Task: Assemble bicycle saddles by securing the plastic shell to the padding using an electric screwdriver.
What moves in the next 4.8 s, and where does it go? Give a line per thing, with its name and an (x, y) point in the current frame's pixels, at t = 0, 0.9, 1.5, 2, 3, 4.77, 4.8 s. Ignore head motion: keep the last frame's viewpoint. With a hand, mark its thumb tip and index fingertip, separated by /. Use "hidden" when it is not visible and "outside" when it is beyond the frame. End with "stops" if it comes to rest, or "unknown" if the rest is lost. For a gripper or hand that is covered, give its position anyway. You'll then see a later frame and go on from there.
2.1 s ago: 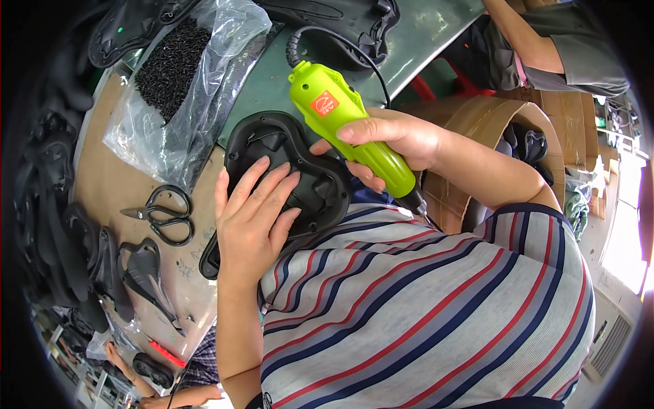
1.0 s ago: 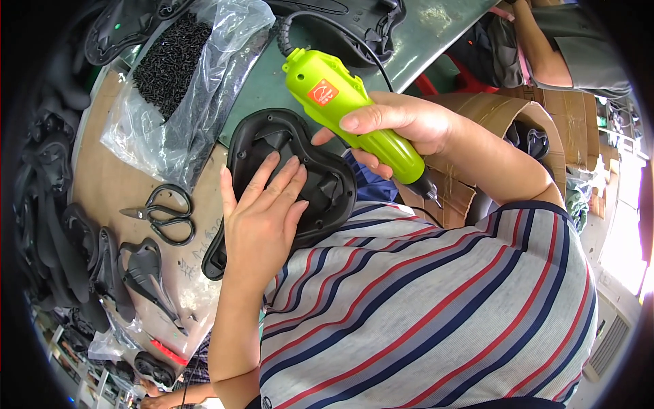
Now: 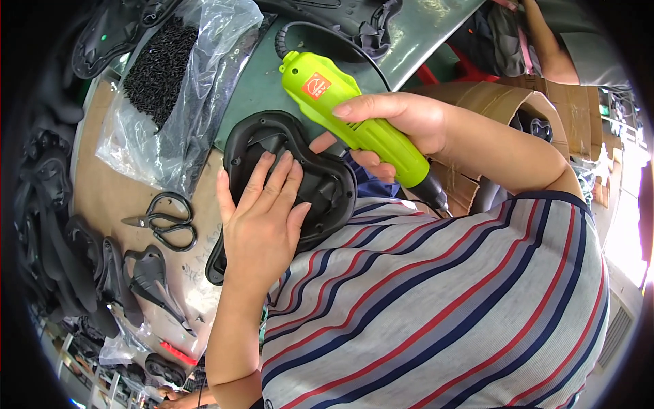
lime green electric screwdriver: (360, 125) (384, 276) (364, 319) (344, 285) (391, 239) (282, 155) (263, 183)
black bicycle saddle with plastic shell: (278, 192) (277, 198) (274, 201) (274, 202) (273, 197) (247, 226) (247, 226)
left hand: (302, 206)/(296, 169) (306, 196)/(304, 167) (312, 190)/(305, 163) (311, 191)/(305, 163) (308, 186)/(306, 169) (243, 231)/(231, 230) (245, 232)/(232, 231)
right hand: (337, 109)/(327, 154) (507, 377)/(274, 276) (413, 360)/(282, 277) (430, 364)/(285, 262) (442, 313)/(294, 246) unknown

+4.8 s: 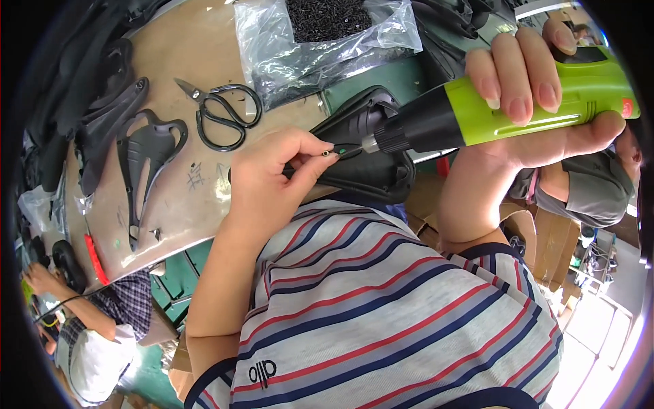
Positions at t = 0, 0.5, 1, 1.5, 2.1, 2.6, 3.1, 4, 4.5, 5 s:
lime green electric screwdriver: (511, 104) (485, 177) (471, 123) (406, 130) (343, 210) (477, 108) (455, 123) (413, 130) (350, 50) (474, 111)
left hand: (329, 157)/(321, 148) (316, 160)/(307, 157) (291, 149)/(285, 145) (324, 139)/(316, 138) (326, 143)/(316, 139) (317, 156)/(310, 151) (316, 164)/(308, 158) (302, 134)/(296, 133) (301, 133)/(297, 132) (295, 58)/(289, 54)
right hand: (619, 148)/(571, 54) (571, 262)/(551, 138) (569, 197)/(459, 77) (475, 248)/(339, 84) (342, 306)/(293, 190) (603, 194)/(527, 53) (573, 196)/(482, 66) (425, 228)/(319, 115) (363, 131)/(291, 79) (505, 194)/(421, 84)

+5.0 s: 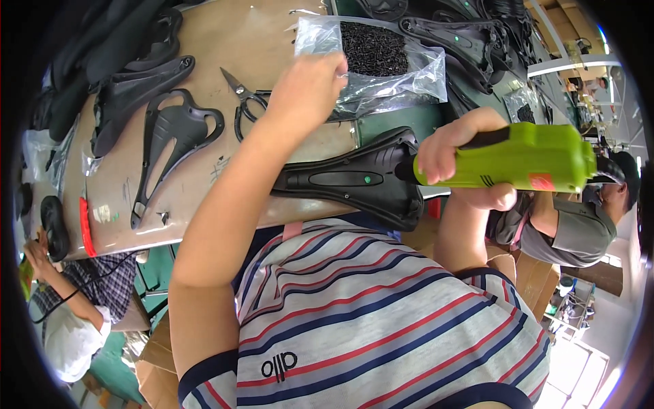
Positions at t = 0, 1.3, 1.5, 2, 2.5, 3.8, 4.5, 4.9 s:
lime green electric screwdriver: (496, 161) (517, 172) (519, 182) (521, 201) (507, 219) (532, 187) (519, 200) (533, 187)
black bicycle saddle with plastic shell: (350, 180) (350, 180) (350, 180) (358, 183) (355, 184) (377, 184) stops
left hand: (341, 83)/(336, 78) (383, 188)/(388, 178) (385, 191)/(391, 181) (391, 175)/(386, 168) (394, 182)/(389, 182) (397, 149)/(392, 175) (387, 145)/(391, 169) (401, 176)/(395, 186)
right hand: (509, 223)/(461, 134) (583, 197)/(553, 136) (579, 227)/(560, 161) (569, 256)/(546, 183) (534, 300)/(495, 213) (590, 238)/(582, 178) (560, 260)/(557, 196) (562, 250)/(557, 166)

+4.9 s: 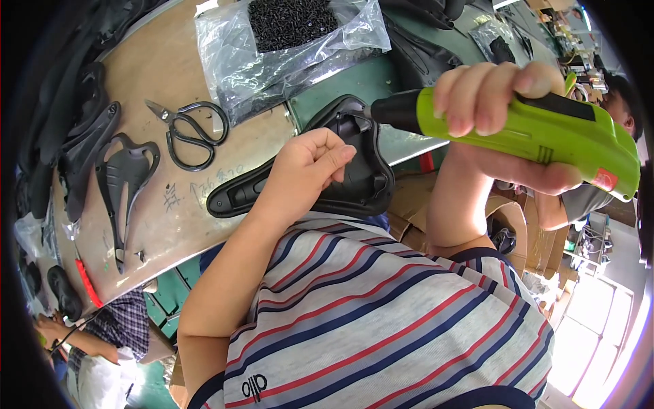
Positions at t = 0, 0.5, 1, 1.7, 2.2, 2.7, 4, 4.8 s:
lime green electric screwdriver: (511, 128) (481, 136) (469, 92) (516, 106) (515, 147) (504, 74) (487, 73) (489, 91)
black bicycle saddle with plastic shell: (320, 169) (315, 169) (316, 168) (319, 168) (319, 168) (318, 169) (323, 164) (315, 153)
left hand: (349, 148)/(347, 161) (351, 160)/(345, 159) (353, 156)/(346, 152) (343, 138)/(342, 135) (352, 133)/(346, 126) (341, 108)/(321, 92) (342, 106)/(329, 99) (289, 37)/(279, 37)
right hand: (569, 212)/(539, 91) (512, 215)/(453, 101) (501, 201)/(396, 67) (609, 161)/(571, 80) (588, 204)/(563, 122) (542, 112)/(491, 43) (494, 134)/(431, 49) (501, 154)/(421, 77)

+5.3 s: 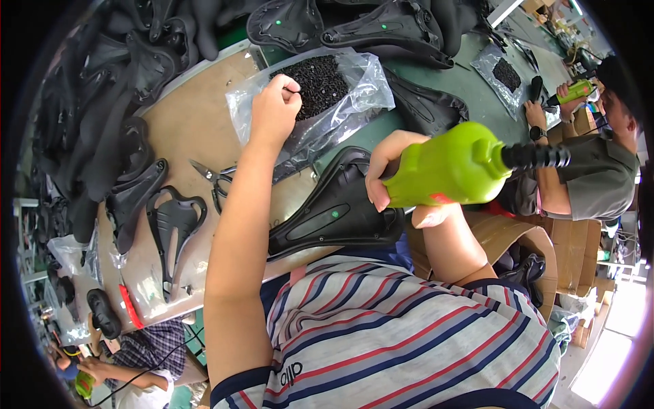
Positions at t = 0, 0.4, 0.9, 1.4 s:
lime green electric screwdriver: (439, 171) (486, 166) (497, 173) (507, 193)
left hand: (299, 97)/(295, 92) (335, 155)/(334, 185) (350, 186)/(358, 213) (374, 204)/(375, 182)
right hand: (419, 236)/(380, 162) (524, 211)/(460, 142) (578, 198)/(534, 135) (566, 245)/(518, 163)

